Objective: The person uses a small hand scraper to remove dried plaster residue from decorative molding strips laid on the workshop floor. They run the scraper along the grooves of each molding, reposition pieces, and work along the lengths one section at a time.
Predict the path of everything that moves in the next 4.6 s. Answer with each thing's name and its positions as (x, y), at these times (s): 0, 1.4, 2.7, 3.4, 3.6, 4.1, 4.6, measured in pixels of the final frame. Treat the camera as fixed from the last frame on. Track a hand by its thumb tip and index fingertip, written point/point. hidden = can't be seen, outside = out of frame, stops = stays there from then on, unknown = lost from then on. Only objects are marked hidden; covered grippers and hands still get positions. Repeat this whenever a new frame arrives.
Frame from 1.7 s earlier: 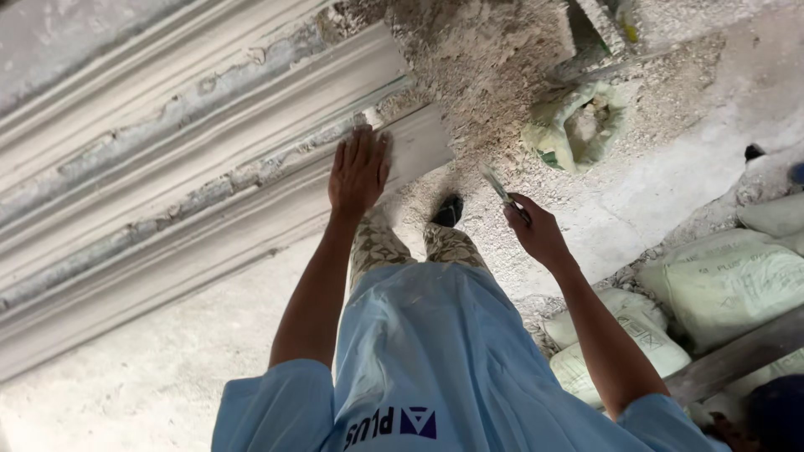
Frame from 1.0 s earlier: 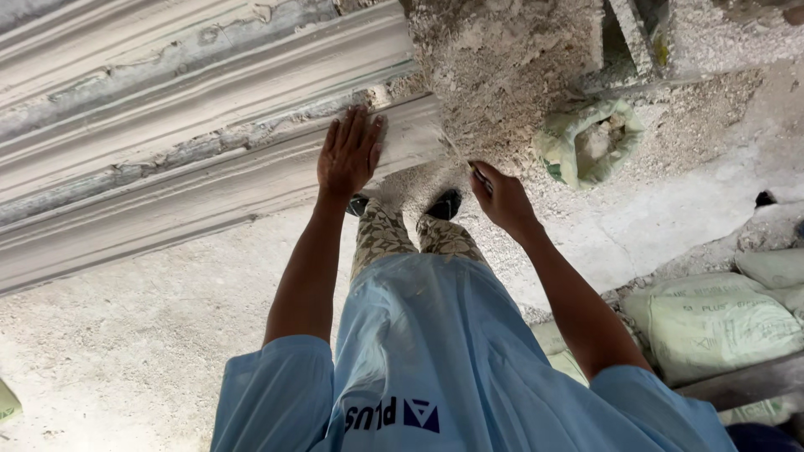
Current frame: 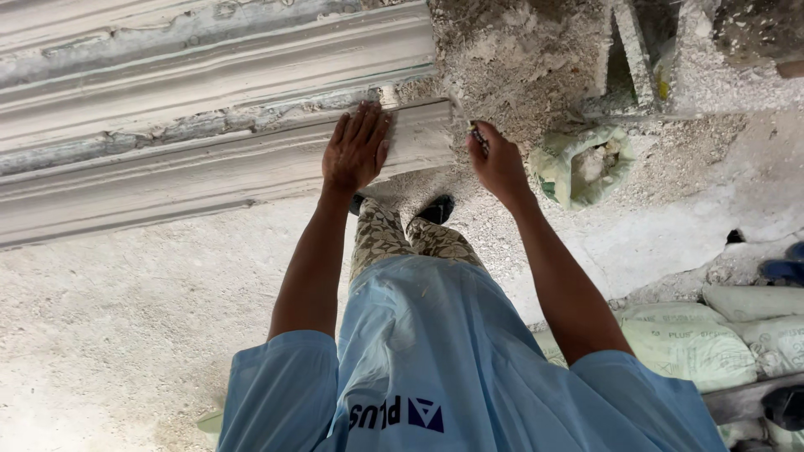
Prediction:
small metal hand scraper: (474, 128) (487, 155) (483, 83) (480, 40) (468, 54) (462, 63) outside
left hand: (386, 137)/(388, 105) (362, 119)/(345, 86) (369, 124)/(355, 89) (371, 120)/(353, 84) (356, 97)/(328, 60) (309, 4)/outside (317, 27)/(284, 11)
right hand: (469, 141)/(472, 131) (484, 175)/(485, 160) (491, 104)/(488, 98) (490, 58)/(489, 50) (477, 68)/(478, 54) (468, 77)/(469, 70) (467, 11)/(469, 2)

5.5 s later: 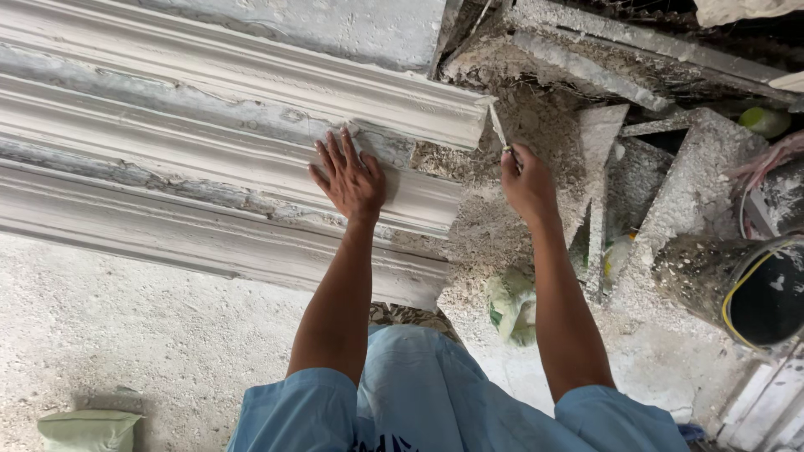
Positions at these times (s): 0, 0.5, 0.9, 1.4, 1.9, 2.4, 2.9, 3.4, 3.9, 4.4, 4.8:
small metal hand scraper: (502, 138) (488, 109) (586, 123) (438, 189) (441, 43) (459, 110) (432, 157) (314, 292) (297, 339) (251, 309) (258, 260)
left hand: (365, 153)/(342, 125) (372, 155)/(350, 128) (384, 157)/(364, 129) (435, 211)/(435, 211) (423, 58)/(445, 39) (447, 113)/(449, 104) (410, 171)/(413, 157) (304, 317)/(301, 300) (290, 362)/(290, 347) (239, 330)/(248, 318) (246, 270)/(260, 265)
right hand: (506, 156)/(506, 152) (483, 126)/(486, 140) (572, 139)/(583, 147) (424, 241)/(450, 203) (444, 238)/(480, 226) (448, 242)/(467, 232) (468, 276)/(462, 274) (450, 267)/(439, 265) (446, 303)/(441, 303) (398, 349)/(397, 351) (382, 380)/(386, 368)

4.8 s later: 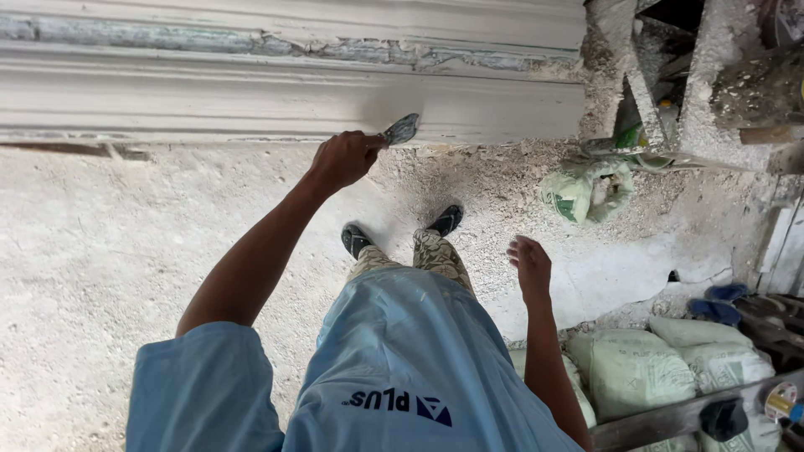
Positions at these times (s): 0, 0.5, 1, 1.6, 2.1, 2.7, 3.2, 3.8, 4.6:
small metal hand scraper: (389, 136) (408, 138) (437, 148) (467, 154) (503, 154) (536, 157) (562, 169) (404, 157) (445, 146)
left hand: (380, 148)/(389, 143) (395, 150)/(404, 145) (422, 166)/(430, 158) (457, 172)/(463, 163) (491, 174)/(496, 163) (531, 177)/(537, 168) (541, 185)/(559, 172) (433, 186)/(399, 168) (486, 152)/(446, 157)
right hand: (519, 238)/(515, 232) (537, 211)/(532, 207) (544, 164)/(560, 141) (550, 160)/(571, 140) (557, 159)/(566, 138) (559, 163)/(565, 137) (584, 158)/(585, 150) (475, 114)/(464, 94) (456, 114)/(437, 96)

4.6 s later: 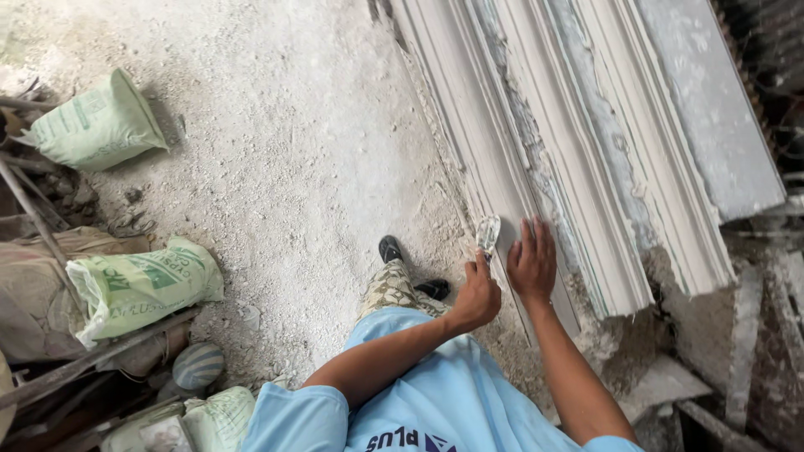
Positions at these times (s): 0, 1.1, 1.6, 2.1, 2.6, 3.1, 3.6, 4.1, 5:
small metal hand scraper: (485, 245) (487, 235) (486, 230) (488, 233) (473, 198) (475, 187) (459, 143) (457, 128) (447, 94)
left hand: (494, 285)/(475, 250) (494, 274)/(478, 244) (494, 274)/(479, 241) (492, 268)/(480, 237) (484, 239)/(466, 212) (487, 220)/(467, 192) (466, 171)/(449, 146) (464, 153)/(452, 133) (469, 122)/(444, 105)
right hand: (516, 240)/(525, 217) (507, 221)/(515, 195) (507, 220)/(514, 193) (506, 221)/(514, 195) (506, 223)/(515, 198) (507, 227)/(515, 202) (506, 229)/(515, 202) (508, 230)/(516, 204) (467, 126)/(473, 102)

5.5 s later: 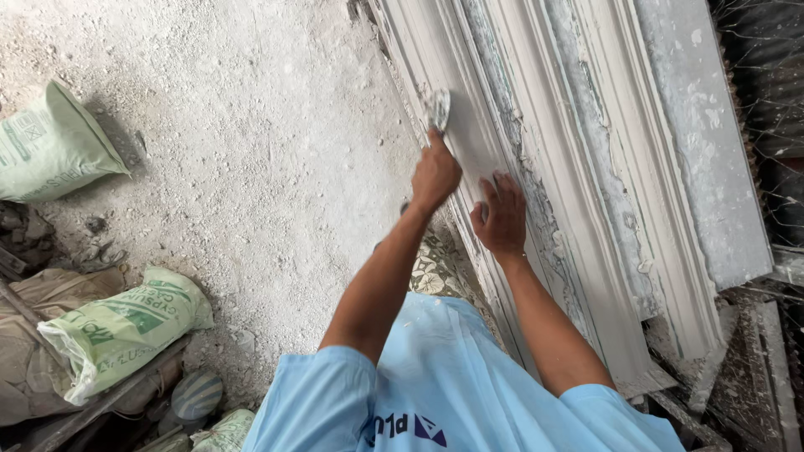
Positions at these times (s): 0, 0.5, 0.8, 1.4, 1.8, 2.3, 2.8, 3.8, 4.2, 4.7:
small metal hand scraper: (437, 121) (415, 110) (433, 119) (426, 93) (424, 85) (414, 50) (412, 43) outside outside outside
left hand: (446, 152)/(426, 124) (425, 145)/(405, 116) (443, 164)/(417, 133) (449, 141)/(418, 117) (443, 131)/(417, 107) (430, 99)/(407, 72) (428, 94)/(402, 65) outside outside outside
right hand: (480, 205)/(484, 180) (485, 190)/(486, 171) (433, 123)/(442, 136) (420, 90)/(432, 113) (416, 75)/(428, 101) (403, 35)/(416, 66) (403, 34)/(417, 65) outside outside outside

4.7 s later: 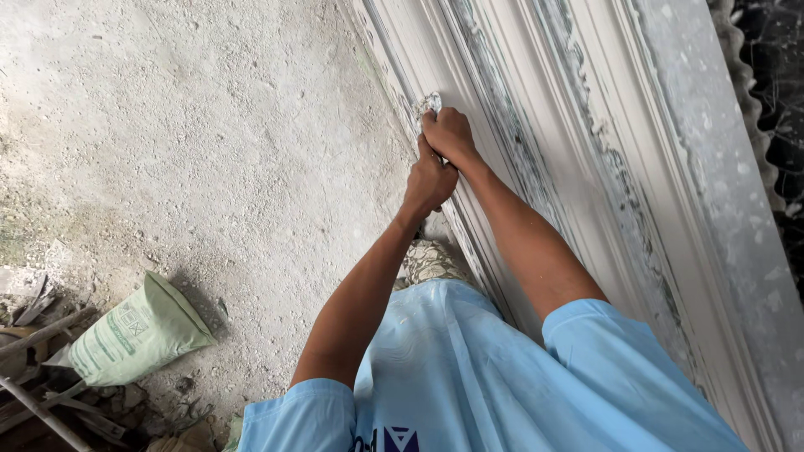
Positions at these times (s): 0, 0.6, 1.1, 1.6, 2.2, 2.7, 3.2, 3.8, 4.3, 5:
small metal hand scraper: (431, 113) outside outside outside outside outside outside outside outside outside
left hand: (451, 160)/(419, 130) (397, 16)/outside outside outside outside outside outside outside outside outside
right hand: (420, 103)/(433, 124) outside outside outside outside outside outside outside outside outside

